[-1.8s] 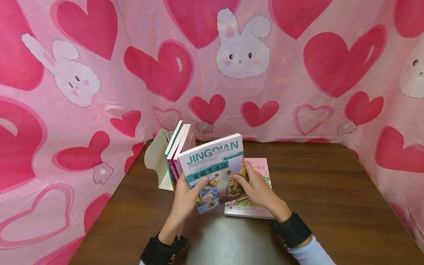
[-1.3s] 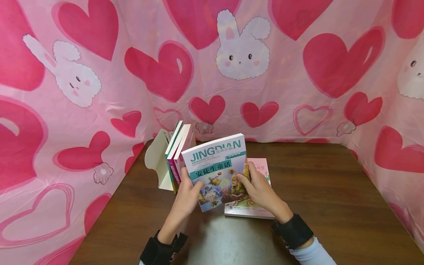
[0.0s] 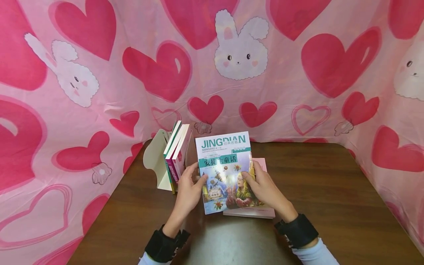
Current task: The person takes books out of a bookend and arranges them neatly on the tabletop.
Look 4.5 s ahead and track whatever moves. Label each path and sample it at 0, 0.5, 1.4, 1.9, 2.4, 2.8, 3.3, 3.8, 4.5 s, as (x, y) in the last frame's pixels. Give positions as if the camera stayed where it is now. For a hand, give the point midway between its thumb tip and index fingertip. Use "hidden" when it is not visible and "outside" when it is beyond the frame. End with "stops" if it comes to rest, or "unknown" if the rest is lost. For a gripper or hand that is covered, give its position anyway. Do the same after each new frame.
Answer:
white and teal JINGDIAN fairy tale book: (226, 173) (230, 173) (236, 175) (240, 177) (245, 179) (248, 181) stops
left hand: (204, 170) (206, 169) (213, 169) (219, 171) (225, 173) (229, 175) stops
right hand: (244, 170) (246, 170) (250, 173) (255, 175) (261, 179) (263, 182) (266, 185) stops

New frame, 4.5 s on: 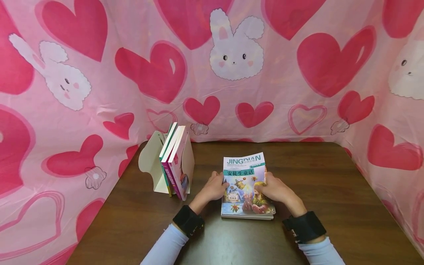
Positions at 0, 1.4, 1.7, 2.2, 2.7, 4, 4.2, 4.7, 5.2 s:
left hand: (226, 179) (224, 179) (222, 182) (209, 191) (189, 195) (167, 173) (167, 172) (168, 172) (166, 175)

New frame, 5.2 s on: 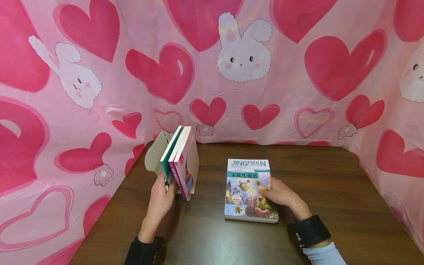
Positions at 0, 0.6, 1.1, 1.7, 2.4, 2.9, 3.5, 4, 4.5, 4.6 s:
green and yellow illustrated book: (170, 161) (170, 162) (170, 162) (169, 164) (166, 166) (164, 169) (160, 172) (157, 175) (155, 179) (154, 179)
left hand: (171, 174) (171, 171) (173, 169) (171, 171) (168, 175) (164, 179) (160, 182) (156, 185) (155, 189) (154, 190)

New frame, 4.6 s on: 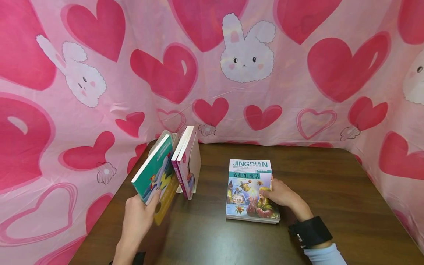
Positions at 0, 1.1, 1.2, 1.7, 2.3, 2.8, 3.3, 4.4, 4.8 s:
green and yellow illustrated book: (157, 178) (154, 186) (154, 188) (149, 192) (151, 196) (156, 196) (164, 196) (187, 188) (189, 186)
left hand: (157, 188) (153, 196) (152, 197) (147, 201) (147, 205) (154, 204) (162, 203) (183, 195) (185, 192)

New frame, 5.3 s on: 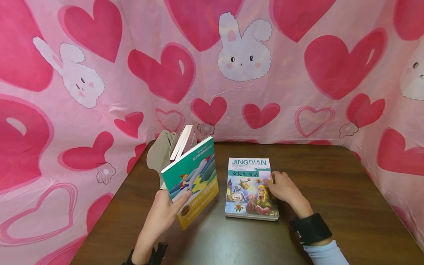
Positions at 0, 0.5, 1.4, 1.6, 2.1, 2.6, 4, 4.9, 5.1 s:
green and yellow illustrated book: (193, 182) (199, 180) (208, 177) (210, 177) (215, 178) (219, 177) (228, 174) (236, 173) (237, 173)
left hand: (189, 186) (194, 183) (204, 181) (205, 181) (209, 179) (211, 177) (209, 171) (214, 169) (216, 169)
right hand: (269, 181) (254, 174) (232, 175) (233, 174) (234, 175) (237, 174) (248, 170) (255, 172) (256, 173)

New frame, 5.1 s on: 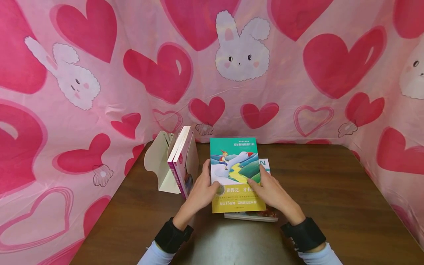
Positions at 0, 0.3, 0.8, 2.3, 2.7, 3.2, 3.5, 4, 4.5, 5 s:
green and yellow illustrated book: (236, 174) (239, 175) (244, 178) (250, 183) stops
left hand: (214, 171) (218, 171) (224, 174) (229, 179) (230, 179) (230, 179) (230, 179) (230, 179) (229, 182) (227, 187)
right hand: (255, 174) (256, 176) (260, 180) (266, 186) stops

